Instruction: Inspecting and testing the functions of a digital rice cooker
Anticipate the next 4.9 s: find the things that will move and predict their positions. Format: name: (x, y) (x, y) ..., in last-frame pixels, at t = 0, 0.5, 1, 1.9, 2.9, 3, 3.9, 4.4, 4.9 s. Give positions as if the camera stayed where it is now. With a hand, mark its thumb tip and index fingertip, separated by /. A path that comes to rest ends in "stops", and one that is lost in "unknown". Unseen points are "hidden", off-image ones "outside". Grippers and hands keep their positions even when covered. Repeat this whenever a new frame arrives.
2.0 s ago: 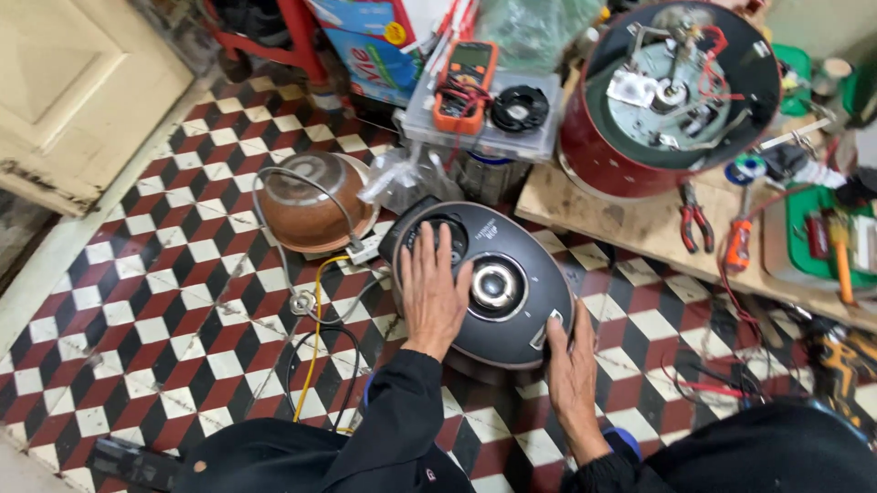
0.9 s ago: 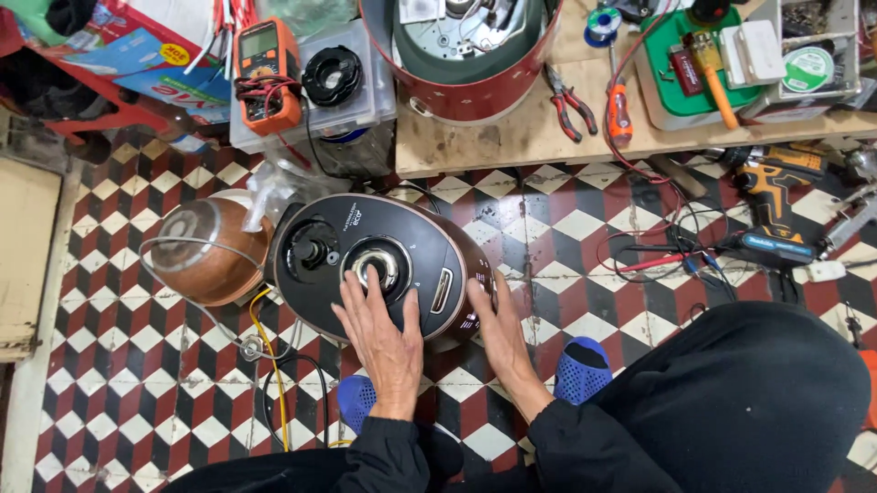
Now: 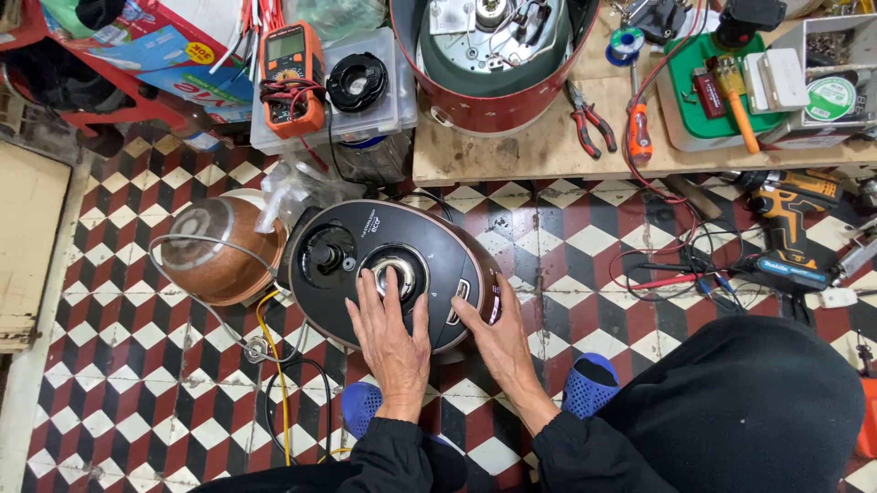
left hand: (425, 297)/(391, 269) (425, 304)/(384, 273) (419, 292)/(380, 259) (410, 292)/(391, 250) (424, 278)/(378, 266) (424, 278)/(378, 263) (428, 283)/(384, 257) (387, 261)/(346, 246) (291, 224)/(270, 218)
right hand: (451, 301)/(497, 276) (458, 307)/(499, 277) (448, 303)/(496, 275) (452, 299)/(497, 275) (452, 300)/(497, 275) (452, 301)/(498, 275) (452, 294)/(509, 271) stops

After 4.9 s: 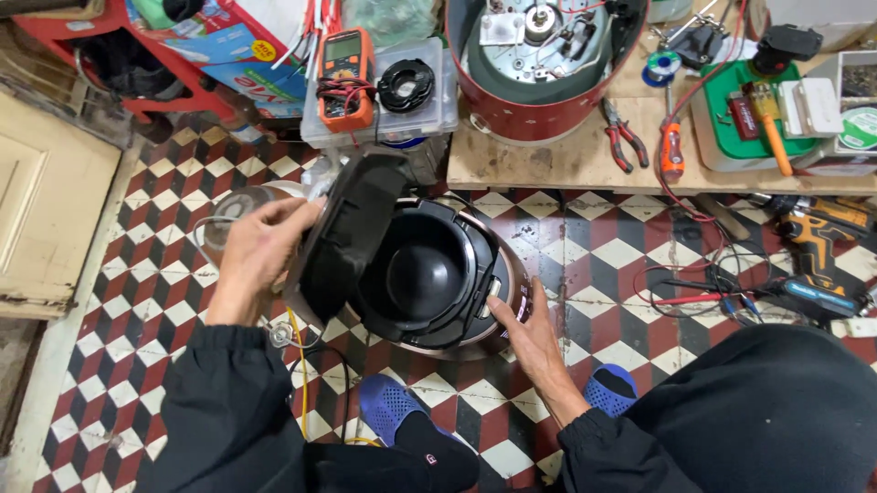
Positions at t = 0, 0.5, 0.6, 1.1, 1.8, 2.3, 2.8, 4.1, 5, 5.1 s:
brown digital rice cooker with black lid: (418, 270) (397, 268) (399, 267) (402, 264) (393, 264) (394, 262) (391, 266) (398, 279) (434, 282) (436, 281)
left hand: (334, 210)/(312, 205) (239, 185)/(243, 190) (222, 185)/(229, 195) (184, 166)/(195, 185) (452, 302)/(437, 263) (450, 299)/(438, 263) (451, 302)/(444, 273) (176, 229)/(202, 196) (481, 367)/(476, 303) (483, 368)/(477, 304)
right hand: (486, 297)/(534, 279) (490, 304)/(532, 275) (492, 305)/(531, 276) (498, 303)/(532, 274) (493, 306)/(524, 283) (489, 302)/(524, 281) (489, 303)/(525, 283) (545, 304)/(545, 295) (561, 304)/(542, 299) (559, 303)/(542, 301)

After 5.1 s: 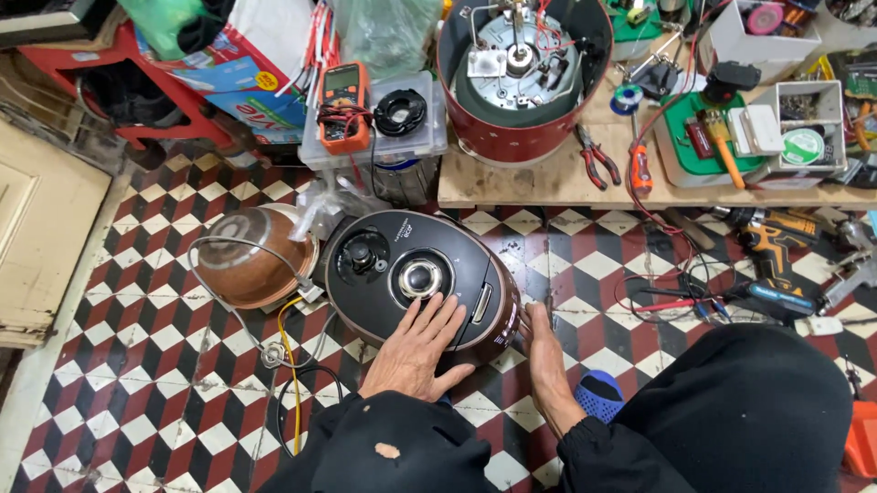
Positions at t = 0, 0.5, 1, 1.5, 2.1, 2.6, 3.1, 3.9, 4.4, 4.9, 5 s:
brown digital rice cooker with black lid: (422, 288) (424, 288) (422, 288) (425, 285) (432, 292) (418, 310) (388, 295) (353, 290) (338, 289) stops
left hand: (468, 369)/(462, 307) (462, 373)/(463, 310) (429, 371)/(425, 325) (319, 307)/(308, 274) (426, 340)/(374, 318) (410, 335)/(355, 320) (351, 299)/(326, 284) (323, 280)/(306, 260) (292, 275)/(286, 256) (283, 281)/(280, 260) (281, 281)/(279, 260)
right hand: (539, 306)/(523, 308) (542, 314)/(526, 315) (541, 310)/(523, 320) (545, 305)/(532, 319) (523, 282)/(505, 290) (515, 300)/(497, 308) (499, 283)/(480, 323) (439, 295)/(427, 313) (425, 312)/(419, 312) stops

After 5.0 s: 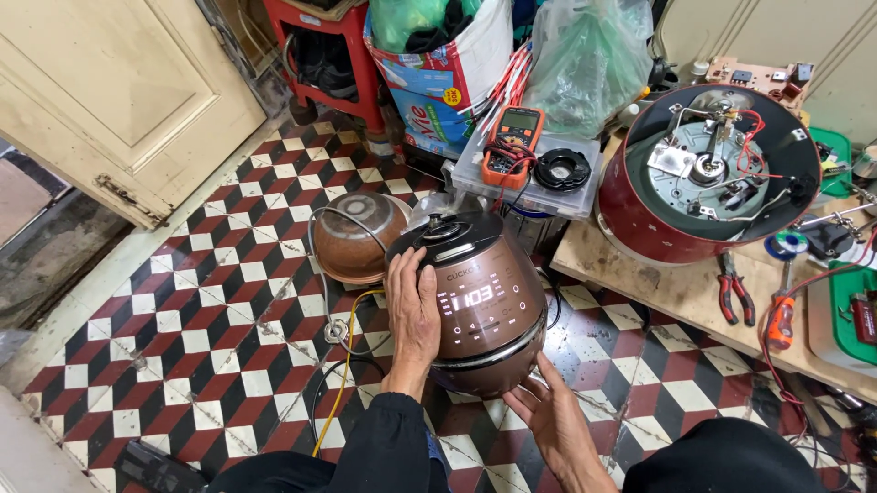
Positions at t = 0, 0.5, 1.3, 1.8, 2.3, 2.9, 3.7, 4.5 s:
brown digital rice cooker with black lid: (467, 301) (476, 314) (507, 339) (487, 319) (465, 309) (478, 319) (521, 339) (531, 340)
left hand: (427, 272)/(424, 252) (434, 308)/(435, 290) (468, 364)/(432, 368) (450, 301)/(417, 287) (446, 286)/(408, 266) (443, 295)/(404, 272) (533, 352)/(536, 316) (523, 360)/(530, 312)
right hand: (540, 356)/(521, 357) (566, 372)/(540, 373) (598, 370)/(587, 367) (511, 283)/(513, 271) (453, 282)/(452, 258) (548, 274)/(565, 256) (607, 418)/(593, 412) (609, 425)/(596, 416)

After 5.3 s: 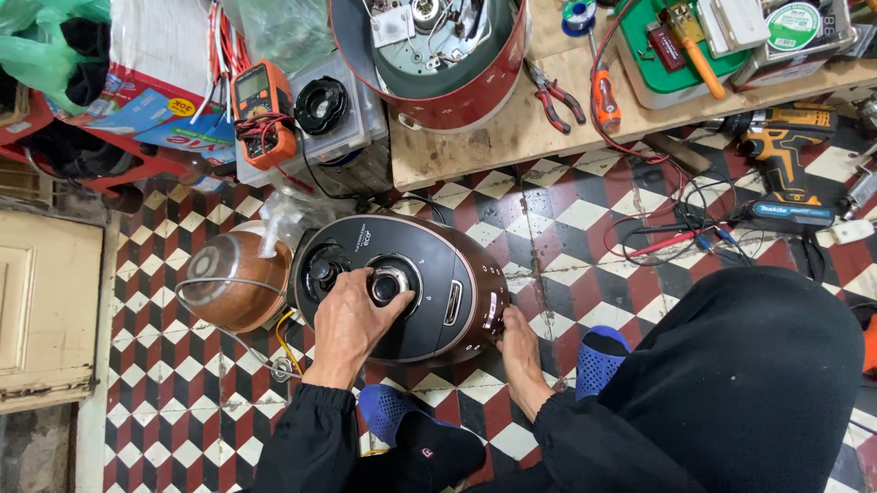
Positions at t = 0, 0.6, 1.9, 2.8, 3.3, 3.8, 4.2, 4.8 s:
left hand: (407, 300)/(369, 273) (386, 317)/(389, 268) (388, 318)/(389, 261) stops
right hand: (507, 309)/(509, 304) (506, 305)/(508, 304) (507, 305)/(505, 301) (512, 317)/(509, 287) (499, 338)/(504, 299) stops

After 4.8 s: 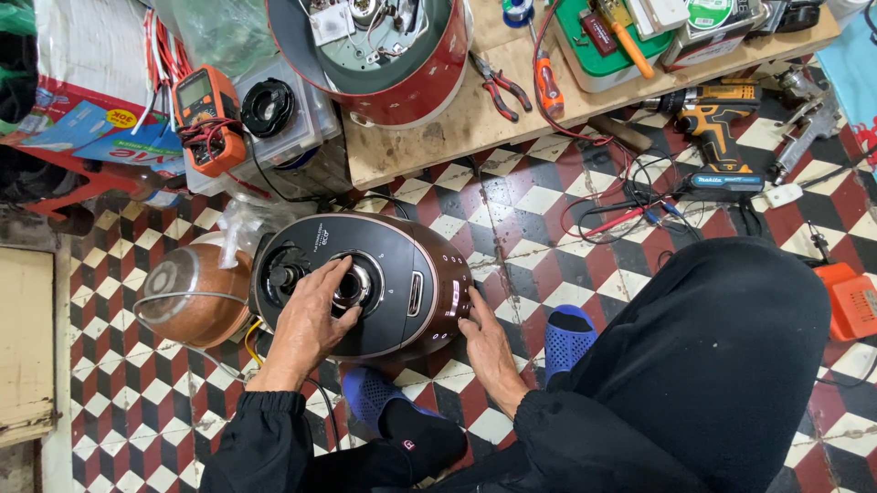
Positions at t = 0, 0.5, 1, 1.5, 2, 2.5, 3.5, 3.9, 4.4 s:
right hand: (465, 326)/(471, 291) (463, 323)/(474, 285) (463, 322)/(475, 284) (461, 320)/(474, 282) (462, 322)/(474, 283) (463, 322)/(469, 285) (458, 323)/(473, 280) (460, 347)/(471, 305) (454, 348)/(466, 305)

